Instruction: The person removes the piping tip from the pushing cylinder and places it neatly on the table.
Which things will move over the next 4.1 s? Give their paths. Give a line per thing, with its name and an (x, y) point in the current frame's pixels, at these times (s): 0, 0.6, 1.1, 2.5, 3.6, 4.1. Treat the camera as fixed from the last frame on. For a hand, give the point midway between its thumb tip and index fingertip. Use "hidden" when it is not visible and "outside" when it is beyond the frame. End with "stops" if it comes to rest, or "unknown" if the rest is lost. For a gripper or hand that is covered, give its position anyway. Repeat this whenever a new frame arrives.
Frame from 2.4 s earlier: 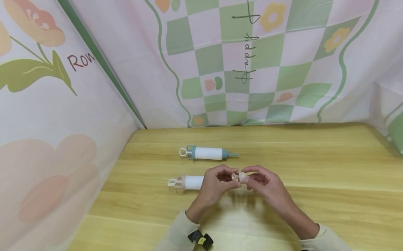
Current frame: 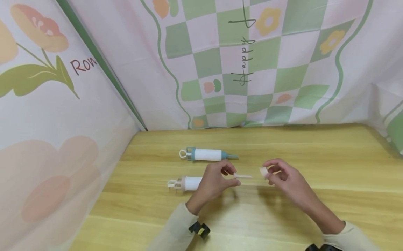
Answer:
long pink piping tip: (242, 176) (249, 174) (257, 175) (265, 184) stops
pink collar ring: (264, 172) (274, 169) (281, 172) (285, 183) stops
left hand: (246, 178) (253, 177) (260, 178) (269, 186) stops
right hand: (273, 169) (282, 169) (287, 171) (289, 183) stops

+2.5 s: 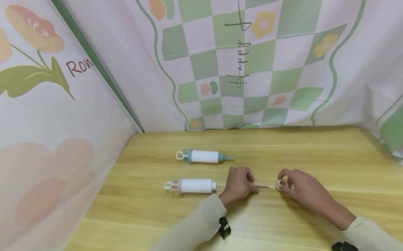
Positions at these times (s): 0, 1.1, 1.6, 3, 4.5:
left hand: (265, 188) (265, 189) (264, 189) (249, 170) (209, 155)
right hand: (286, 184) (288, 182) (287, 182) (265, 167) (252, 153)

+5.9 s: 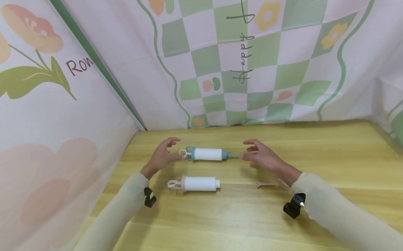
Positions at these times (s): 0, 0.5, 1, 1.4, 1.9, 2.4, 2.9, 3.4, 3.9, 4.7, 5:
left hand: (191, 149) (192, 150) (195, 151) (196, 153) (199, 152) (201, 153) (202, 154) (203, 154) (202, 154) (202, 150) (206, 150)
right hand: (251, 148) (249, 150) (244, 150) (240, 150) (236, 151) (234, 152) (233, 152) (233, 154) (232, 154) (236, 149) (241, 149)

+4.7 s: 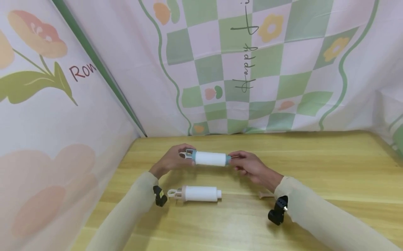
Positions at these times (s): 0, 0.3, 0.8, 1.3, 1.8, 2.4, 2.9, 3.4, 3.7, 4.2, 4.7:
white pushing cylinder with blue end: (207, 158) (211, 158) (220, 158) (226, 159) (228, 164) (231, 169) (230, 171) (230, 168) stops
blue piping tip with collar: (229, 160) (235, 160) (246, 160) (255, 161) (258, 165) (260, 170) (259, 172) (259, 169) stops
left hand: (204, 157) (207, 157) (215, 157) (220, 158) (222, 163) (225, 169) (225, 171) (224, 168) stops
right hand: (238, 158) (243, 157) (253, 158) (261, 158) (266, 160) (270, 161) (266, 167) (267, 165) stops

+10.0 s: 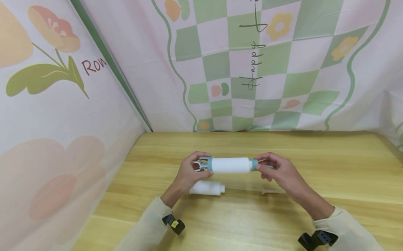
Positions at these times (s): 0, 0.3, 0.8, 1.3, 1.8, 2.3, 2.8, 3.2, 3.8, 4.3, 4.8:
white pushing cylinder with blue end: (226, 165) (226, 165) (224, 163) (221, 159) (216, 149) (213, 144) (210, 147) (210, 148) (212, 153) stops
left hand: (220, 165) (219, 165) (218, 162) (215, 158) (211, 149) (208, 145) (207, 147) (207, 148) (209, 151) stops
right hand: (264, 162) (265, 162) (264, 160) (268, 158) (268, 158) (268, 158) (268, 160) (269, 162) stops

